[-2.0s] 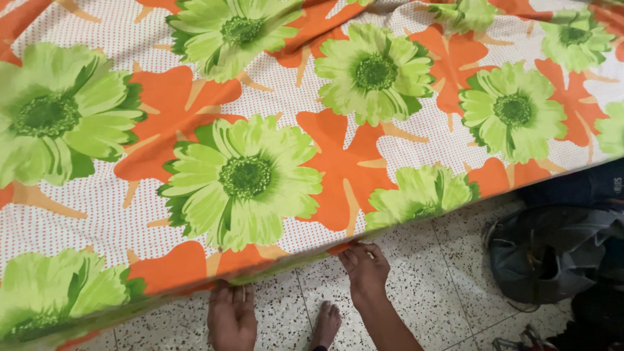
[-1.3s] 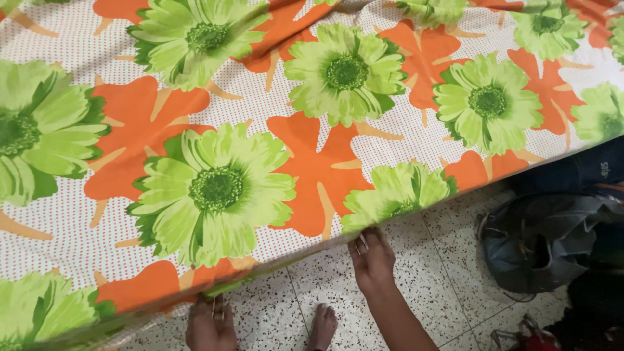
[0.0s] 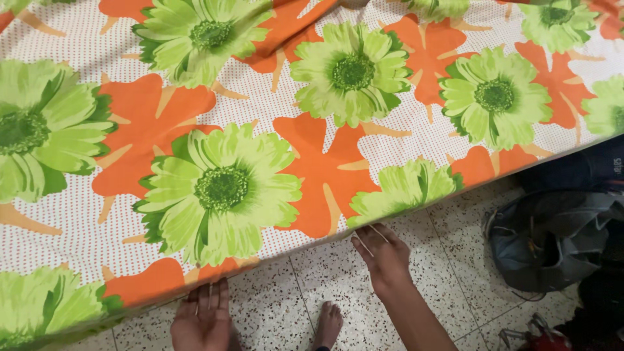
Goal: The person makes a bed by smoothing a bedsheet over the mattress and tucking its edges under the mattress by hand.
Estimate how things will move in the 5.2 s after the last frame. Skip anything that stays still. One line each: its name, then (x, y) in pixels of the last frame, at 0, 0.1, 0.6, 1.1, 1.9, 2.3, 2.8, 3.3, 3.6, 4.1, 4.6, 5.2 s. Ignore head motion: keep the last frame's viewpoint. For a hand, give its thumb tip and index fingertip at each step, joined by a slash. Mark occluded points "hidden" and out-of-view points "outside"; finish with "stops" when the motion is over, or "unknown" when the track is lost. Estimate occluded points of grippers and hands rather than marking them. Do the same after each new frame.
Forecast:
green and orange floral bedsheet: (283, 137) (285, 135) (278, 134) (285, 130) (289, 130) (289, 134) (286, 128) (288, 120) (292, 123) (292, 117) (290, 120) (273, 113)
left hand: (180, 291)/(195, 276) (196, 286)/(202, 273) (200, 279)/(197, 277) (153, 294)/(210, 273) (152, 285)/(193, 252) (126, 299)/(172, 239) (115, 317)/(156, 236) (124, 287)/(154, 246) (120, 296)/(163, 239) (226, 262)/(122, 263) (129, 298)/(167, 245) (78, 329)/(135, 269)
right hand: (371, 235)/(370, 224) (362, 233)/(365, 221) (361, 237)/(362, 231) (385, 214)/(358, 220) (401, 208)/(365, 221) (408, 208)/(369, 208) (412, 215)/(361, 209) (420, 209)/(373, 201) (423, 217)/(372, 207) (424, 222)/(382, 221) (432, 196)/(392, 181) (425, 199)/(378, 190)

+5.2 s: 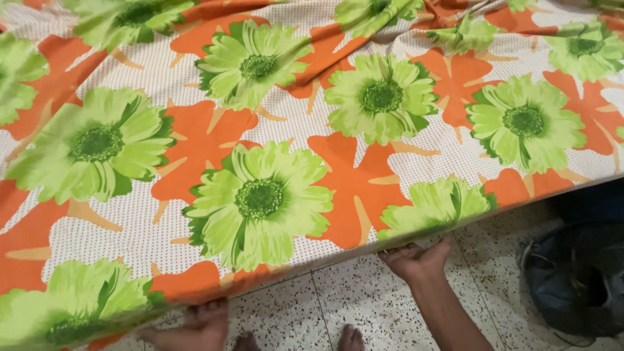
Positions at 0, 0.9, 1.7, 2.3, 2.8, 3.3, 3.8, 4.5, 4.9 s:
green and orange floral bedsheet: (307, 148) (321, 141) (319, 142) (315, 137) (303, 134) (289, 142) (284, 148) (289, 161) (289, 161)
left hand: (130, 334)/(179, 284) (190, 231)/(233, 220) (195, 225)/(235, 219) (199, 223)/(239, 220) (128, 269)/(175, 257) (82, 305)/(140, 284) (75, 320)/(133, 289) (83, 327)/(141, 294) (69, 335)/(149, 306)
right hand: (451, 230)/(405, 220) (452, 244)/(396, 238) (442, 226)/(420, 225) (455, 220)/(421, 221) (455, 218)/(417, 222) (435, 220)/(403, 220) (435, 221)/(404, 224) (427, 229)/(404, 232) (436, 233)/(409, 234)

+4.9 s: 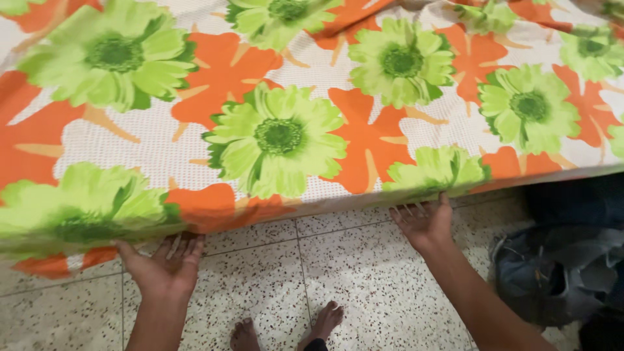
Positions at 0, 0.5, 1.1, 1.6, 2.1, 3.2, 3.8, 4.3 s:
green and orange floral bedsheet: (322, 107) (275, 111) (223, 116) (172, 94) (155, 78) (129, 89) (151, 79) (131, 90)
left hand: (110, 236)/(174, 230) (26, 222)/outside (26, 217)/outside (20, 211)/outside outside outside outside outside
right hand: (444, 189)/(416, 192) (319, 224)/(305, 230) (114, 240)/(97, 197) (115, 254)/(82, 199) (105, 253)/(86, 201) (114, 264)/(87, 212) (110, 271)/(86, 220) (136, 272)/(101, 212)

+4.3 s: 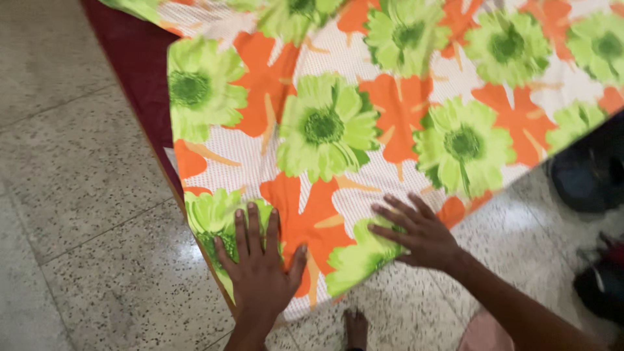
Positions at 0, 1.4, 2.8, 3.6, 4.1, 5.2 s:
green and orange floral bedsheet: (371, 122) (373, 127) (381, 130) (375, 129) (372, 124) (380, 132)
left hand: (301, 248)/(273, 212) (288, 307)/(287, 295) (254, 311)/(273, 288) (290, 295)/(284, 288) (284, 298)/(269, 291) (219, 324)/(248, 285)
right hand: (395, 262)/(369, 226) (365, 262)/(361, 256) (360, 267)/(369, 252) (358, 264)/(356, 252) (354, 263)/(356, 256) (391, 246)/(366, 245)

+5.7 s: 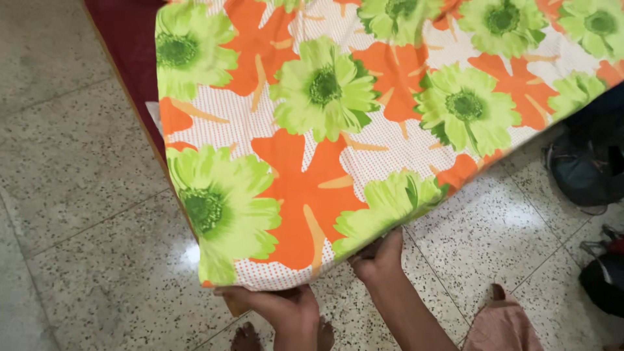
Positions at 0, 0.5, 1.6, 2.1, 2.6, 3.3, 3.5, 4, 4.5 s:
green and orange floral bedsheet: (371, 107) (360, 103) (370, 99) (372, 104) (365, 108) (353, 128) (348, 129) (351, 121) (353, 126)
maroon mattress: (129, 44) (110, 40) (119, 32) (126, 46) (125, 61) (133, 96) (124, 100) (119, 88) (116, 86)
left hand: (213, 288)/(235, 245) (226, 262)/(232, 239) (245, 261)/(255, 247) (255, 263)/(267, 249) (248, 265)/(259, 251) (254, 276)/(264, 257) (253, 281)/(264, 262) (252, 279)/(261, 261) (238, 287)/(256, 262)
right hand: (395, 213)/(364, 207) (427, 201)/(384, 201) (432, 206)/(385, 200) (433, 200)/(388, 192) (431, 197)/(387, 191) (422, 199)/(388, 193) (421, 203)/(388, 201) (417, 203)/(389, 202) (410, 198)/(387, 197)

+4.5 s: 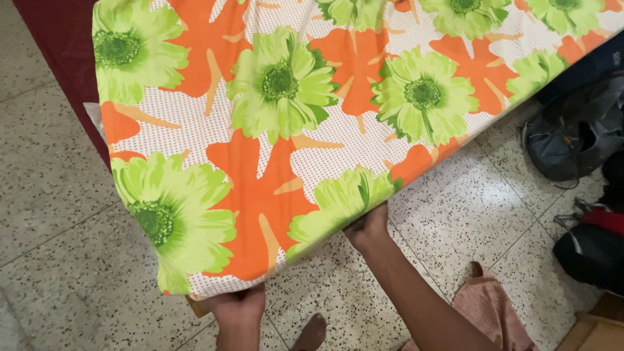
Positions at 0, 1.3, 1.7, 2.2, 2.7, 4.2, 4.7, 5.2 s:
green and orange floral bedsheet: (322, 107) (330, 94) (324, 86) (320, 95) (300, 117) (327, 90) (327, 86) (332, 71)
maroon mattress: (68, 49) (72, 15) (65, 9) (63, 21) (58, 92) (47, 14) stops
left hand: (198, 261)/(220, 239) (214, 253)/(223, 236) (197, 231)/(207, 215) (190, 241)/(202, 219) (164, 258)/(187, 219) (165, 296)/(115, 312) (177, 197)/(85, 193) (168, 200)/(79, 199)
right hand: (375, 182)/(354, 180) (385, 177)/(356, 177) (356, 196)/(349, 193) (372, 181)/(350, 179) (393, 172)/(355, 161) (404, 191)/(400, 190) (425, 156)/(389, 158) (423, 165)/(418, 175)

